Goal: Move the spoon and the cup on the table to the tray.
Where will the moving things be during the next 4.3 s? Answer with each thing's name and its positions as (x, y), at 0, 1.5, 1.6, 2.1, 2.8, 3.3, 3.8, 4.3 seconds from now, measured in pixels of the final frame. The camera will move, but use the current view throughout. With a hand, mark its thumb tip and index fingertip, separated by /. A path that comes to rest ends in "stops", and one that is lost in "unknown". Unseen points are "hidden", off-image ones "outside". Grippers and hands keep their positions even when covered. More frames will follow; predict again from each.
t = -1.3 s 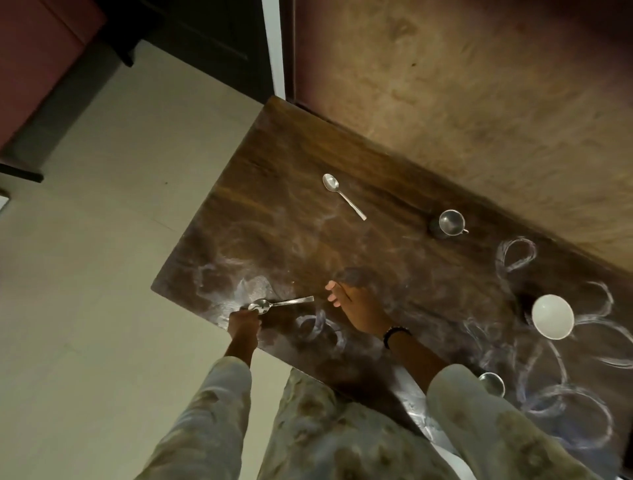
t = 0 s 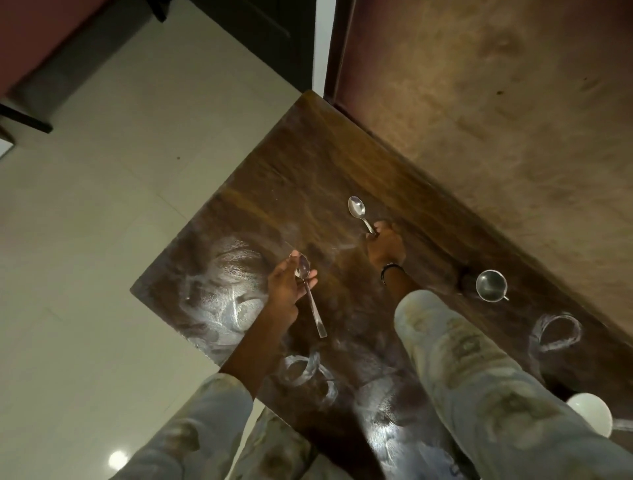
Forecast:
steel spoon: (311, 295) outside outside outside outside outside outside outside
steel spoon: (365, 221) outside outside outside outside outside outside outside
left hand: (298, 254)/(303, 260) outside outside outside outside outside outside outside
right hand: (371, 233)/(376, 225) outside outside outside outside outside outside outside

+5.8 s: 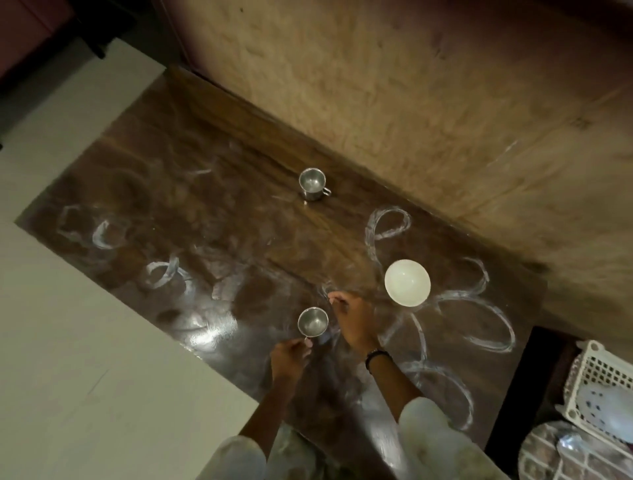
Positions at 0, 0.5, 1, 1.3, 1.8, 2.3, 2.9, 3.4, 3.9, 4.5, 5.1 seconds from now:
small steel cup: (313, 323) (275, 241) (275, 245) (293, 259) (391, 345) outside outside outside stops
small steel cup: (313, 183) (312, 183) (320, 201) (329, 246) (439, 333) outside outside outside stops
left hand: (306, 347)/(309, 348) (278, 262)/(279, 263) (279, 264)/(280, 264) (300, 280)/(301, 282) (400, 373)/(401, 377) outside outside outside outside (464, 421)/(463, 410) (362, 336)/(366, 329)
right hand: (334, 300)/(329, 296) (328, 191)/(335, 181) (322, 214)/(322, 224) (329, 263)/(325, 269) (441, 362)/(435, 369) outside outside outside outside (503, 403)/(492, 391) (410, 292)/(415, 289)

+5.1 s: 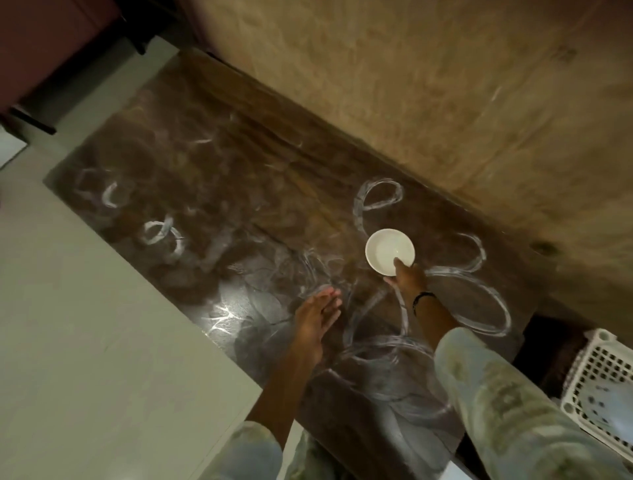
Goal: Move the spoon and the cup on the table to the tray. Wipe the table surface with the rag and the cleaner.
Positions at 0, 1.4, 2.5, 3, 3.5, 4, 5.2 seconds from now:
white bowl: (390, 251) outside outside stops
white spray bottle with black nozzle: (611, 408) (611, 408) (611, 408) (631, 408) outside outside outside
left hand: (328, 295)/(335, 290) outside outside/(621, 462) outside outside outside outside
right hand: (392, 262)/(401, 262) outside outside outside outside outside outside

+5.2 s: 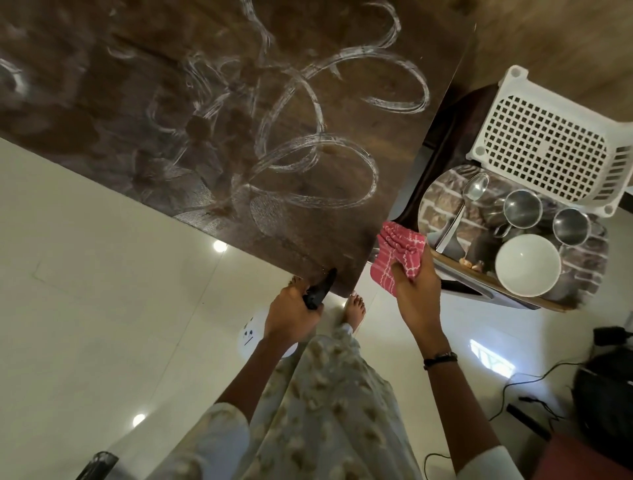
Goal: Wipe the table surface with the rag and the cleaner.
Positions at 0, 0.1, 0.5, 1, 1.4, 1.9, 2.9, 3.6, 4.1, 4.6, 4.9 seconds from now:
white spray bottle with black nozzle: (277, 322) (272, 323) (259, 323) (253, 309) (256, 295) (269, 273) (283, 247) (286, 225) (303, 210) (300, 194) (306, 176)
red checked rag: (398, 255) (393, 240) (343, 255) (349, 258) (336, 268) (325, 259) (365, 206) (371, 172) (374, 183) (345, 197) (375, 165)
left hand: (318, 303)/(315, 288) (309, 302)/(308, 295) (285, 298)/(287, 292) (282, 281)/(284, 274) (293, 273)/(292, 267) (314, 255)/(313, 245) (326, 222)/(325, 216) (330, 196)/(330, 188) (350, 177)/(344, 175) (342, 159)/(336, 160) (346, 144)/(350, 138)
right hand: (395, 259)/(410, 235) (387, 253)/(407, 224) (313, 285)/(331, 244) (334, 282)/(340, 246) (319, 292)/(323, 258) (304, 285)/(308, 247) (347, 218)/(360, 189) (349, 182)/(367, 155) (358, 197)/(370, 165) (330, 211)/(332, 180) (358, 176)/(372, 148)

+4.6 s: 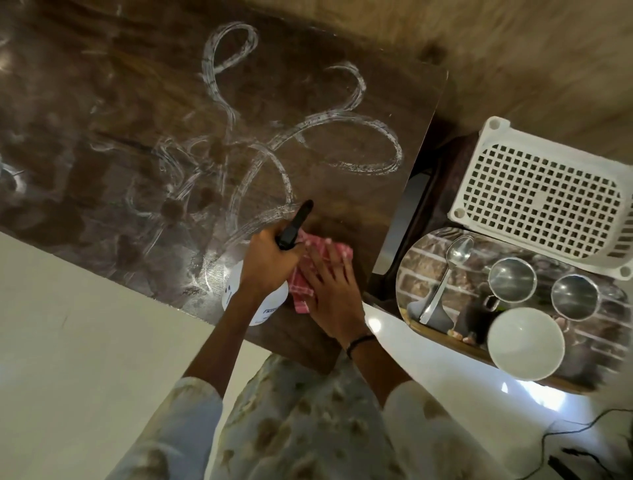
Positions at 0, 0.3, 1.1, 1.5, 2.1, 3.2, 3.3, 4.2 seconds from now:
white spray bottle with black nozzle: (263, 279) (266, 261) (259, 243) (279, 237) (263, 235) (243, 214) (245, 212) (285, 175)
red checked rag: (319, 268) (349, 231) (350, 240) (355, 237) (365, 222) (371, 141) (351, 154) (361, 178)
left hand: (303, 242)/(297, 242) (305, 226)/(307, 222) (306, 221)/(310, 214) (336, 229)/(323, 232) (314, 216)/(312, 214) (286, 185)/(288, 183) (290, 182)/(290, 183) (334, 155)/(331, 154)
right hand: (301, 288)/(302, 253) (330, 246)/(343, 215) (332, 253)/(346, 227) (333, 252)/(347, 225) (347, 233)/(361, 211) (339, 160)/(366, 132) (321, 177)/(342, 149) (337, 203)/(349, 169)

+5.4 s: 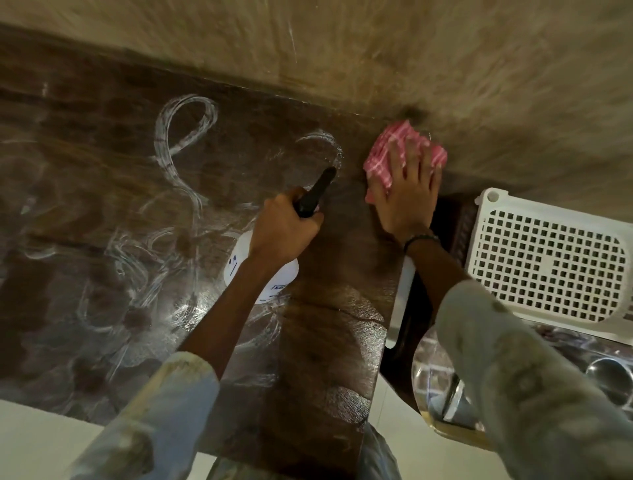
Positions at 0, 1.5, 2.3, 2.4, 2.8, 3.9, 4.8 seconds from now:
white spray bottle with black nozzle: (270, 252) (212, 250) (184, 260) (180, 261) (164, 252) (159, 275) (181, 344)
red checked rag: (403, 158) (341, 197) (291, 127) (277, 146) (295, 141) (237, 157) (319, 191)
left hand: (317, 208)/(313, 211) (261, 206)/(260, 207) (225, 208)/(225, 210) (220, 209)/(220, 212) (203, 199)/(207, 195) (202, 227)/(203, 222) (241, 310)/(238, 307)
right hand: (373, 177)/(396, 145) (325, 225)/(327, 185) (268, 155)/(276, 118) (261, 182)/(263, 143) (279, 168)/(283, 131) (223, 190)/(223, 154) (301, 219)/(307, 180)

